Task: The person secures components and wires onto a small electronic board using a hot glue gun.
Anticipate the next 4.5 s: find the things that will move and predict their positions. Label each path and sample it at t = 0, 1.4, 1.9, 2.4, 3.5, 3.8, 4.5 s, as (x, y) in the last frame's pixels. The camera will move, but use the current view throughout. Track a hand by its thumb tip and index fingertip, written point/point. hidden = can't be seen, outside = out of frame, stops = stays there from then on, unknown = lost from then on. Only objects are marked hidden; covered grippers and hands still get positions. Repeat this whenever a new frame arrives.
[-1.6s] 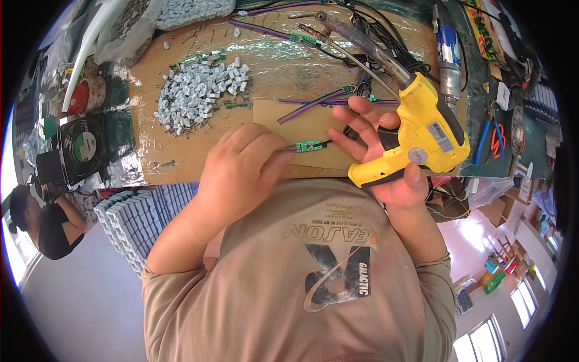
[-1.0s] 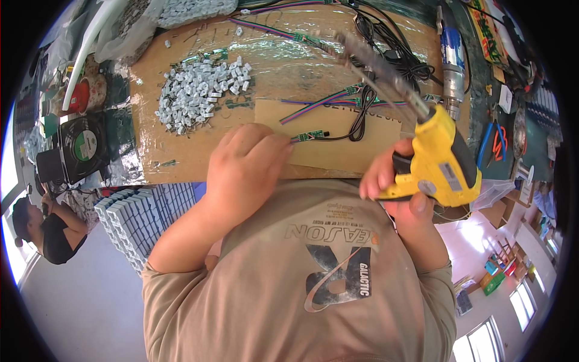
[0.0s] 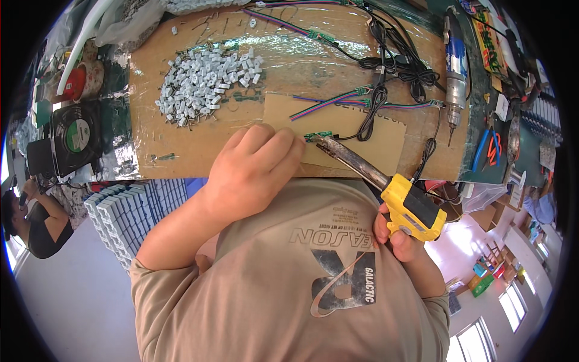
yellow soldering gun: (405, 201) (405, 203) (406, 201) (403, 197) (421, 198) (503, 191) (514, 195)
left hand: (281, 169)/(299, 141) (286, 164)/(299, 141) (286, 165)/(299, 141) (284, 167)/(299, 141) (284, 167)/(303, 141) (277, 167)/(297, 142) (277, 156)/(295, 132)
right hand: (395, 240)/(380, 200) (396, 242)/(380, 200) (394, 239)/(379, 202) (394, 235)/(378, 203) (405, 237)/(386, 194) (488, 212)/(485, 170) (507, 195)/(506, 176)

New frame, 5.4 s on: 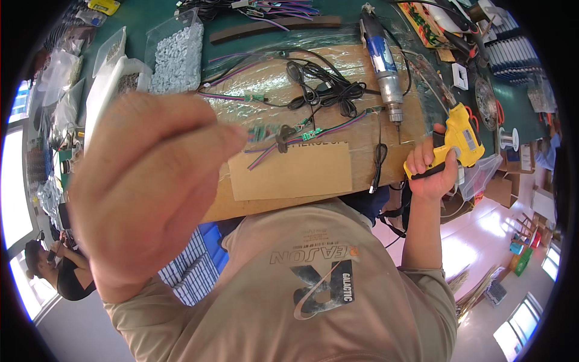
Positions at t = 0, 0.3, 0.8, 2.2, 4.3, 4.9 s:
yellow soldering gun: (460, 132) (459, 133) (457, 131) (362, 149) (389, 223) (389, 223)
green circuit board with ribbon wire and black cable: (261, 133) outside hidden hidden hidden hidden
green circuit board with ribbon wire and black cable: (374, 110) (374, 110) (374, 110) (293, 173) (295, 168) (295, 168)
left hand: (200, 158)/(215, 138) outside (337, 131)/(342, 119) (278, 202)/(287, 185) (280, 208)/(288, 181) unknown
right hand: (456, 149)/(434, 121) (453, 150)/(433, 122) (453, 150)/(430, 122) (354, 192)/(323, 147) (373, 247)/(373, 238) (373, 248)/(374, 242)

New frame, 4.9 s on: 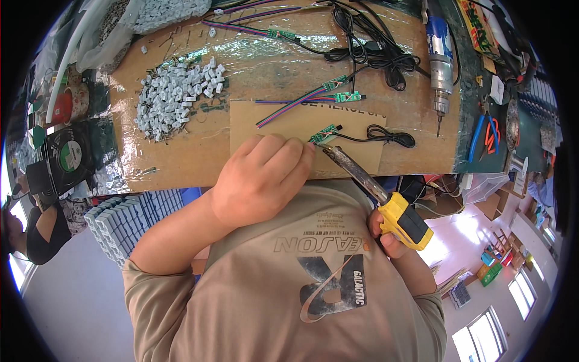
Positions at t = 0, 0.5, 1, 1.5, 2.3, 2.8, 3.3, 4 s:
yellow soldering gun: (398, 215) (398, 214) (399, 214) (509, 205) (499, 156) (495, 146) (493, 145) (491, 142)
green circuit board with ribbon wire and black cable: (323, 134) (323, 134) (321, 135) (320, 135) (320, 135) (327, 123) (320, 106) hidden
right hand: (378, 239)/(378, 232) (377, 240)/(376, 230) (378, 238)/(377, 229) (491, 206)/(497, 176) (492, 177)/(482, 136) (489, 163)/(474, 124) (486, 163)/(473, 124) (485, 159)/(471, 122)

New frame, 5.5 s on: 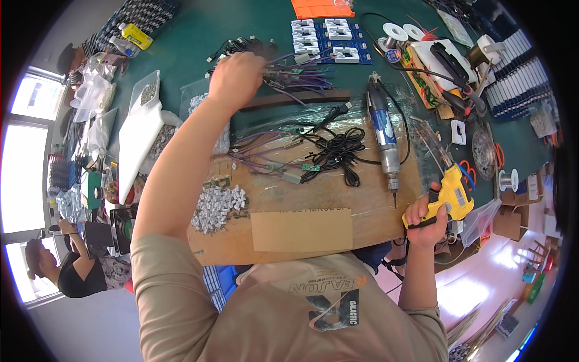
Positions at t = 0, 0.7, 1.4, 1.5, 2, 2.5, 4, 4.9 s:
yellow soldering gun: (452, 190) (452, 190) (456, 188) (455, 187) (457, 187) (425, 220) (345, 233) (383, 275)
green circuit board with ribbon wire and black cable: hidden (169, 28) (293, 232) (288, 245) (298, 239) (306, 235) stops
left hand: (256, 75)/(259, 63) (156, 44)/(174, 31) (279, 231)/(281, 225) (280, 240)/(287, 238) (311, 247)/(323, 238) (285, 243)/(291, 233) (281, 262)/(293, 241) (283, 261)/(293, 240)
right hand: (448, 207)/(433, 183) (446, 206)/(432, 182) (448, 206)/(434, 178) (448, 205)/(435, 178) (448, 205)/(435, 178) (412, 250)/(394, 207) (337, 269)/(323, 227) (370, 297)/(374, 293)

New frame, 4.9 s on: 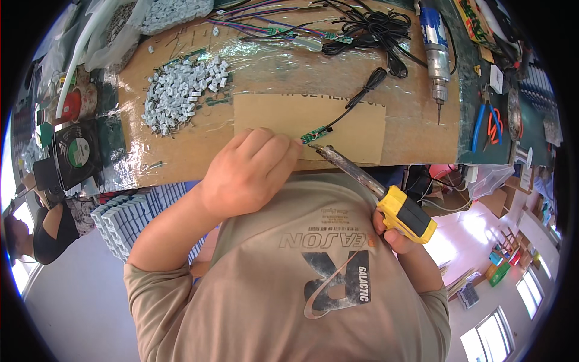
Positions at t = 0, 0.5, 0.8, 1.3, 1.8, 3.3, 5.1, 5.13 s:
yellow soldering gun: (398, 208) (398, 203) (396, 203) (417, 201) (509, 192) (466, 124) stops
green circuit board with ribbon wire and black cable: (315, 135) (315, 133) (315, 134) (315, 132) (302, 140) (335, 61) hidden hidden
green circuit board with ribbon wire and black cable: hidden hidden hidden hidden hidden hidden (315, 51) (316, 63)
left hand: (277, 173)/(295, 141) (276, 173)/(296, 140) (276, 173)/(296, 141) (277, 171)/(297, 138) (272, 172)/(289, 147) (273, 82)/(307, 51) (300, 26)/(320, 3) (305, 39)/(327, 16)
right hand: (382, 235)/(383, 229) (381, 229)/(379, 215) (380, 230)/(379, 215) (401, 234)/(391, 200) (496, 194)/(498, 168) (460, 156)/(434, 110) (455, 152)/(434, 107) (455, 151)/(433, 106)

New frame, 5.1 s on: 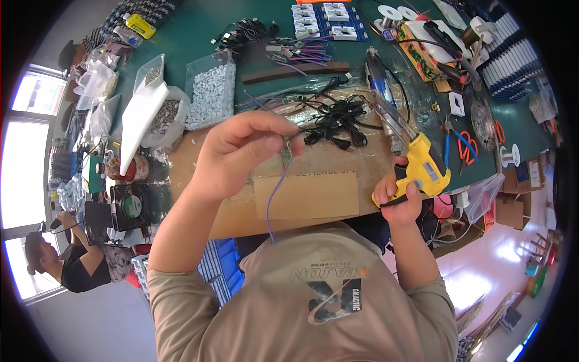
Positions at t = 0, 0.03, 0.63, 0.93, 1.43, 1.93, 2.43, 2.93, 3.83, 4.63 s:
yellow soldering gun: (421, 161) (421, 162) (420, 162) (393, 176) (352, 174) (342, 186) (342, 189) (342, 190) (382, 245) (381, 244)
green circuit board with ribbon wire and black cable: (287, 156) (288, 162) (306, 197) (305, 193) (297, 200) stops
left hand: (277, 144)/(286, 128) (281, 150)/(290, 134) (306, 192)/(310, 184) (299, 193)/(302, 186) (286, 215)/(285, 203) (280, 221)/(287, 211) (284, 215)/(288, 207) (282, 225)/(288, 211) stops
right hand: (416, 187)/(395, 159) (416, 186)/(395, 158) (415, 191)/(394, 156) (387, 210)/(358, 164) (344, 208)/(321, 170) (336, 232)/(316, 184) (337, 235)/(318, 192) (339, 240)/(320, 195) (368, 268)/(377, 265) (369, 268)/(374, 265)

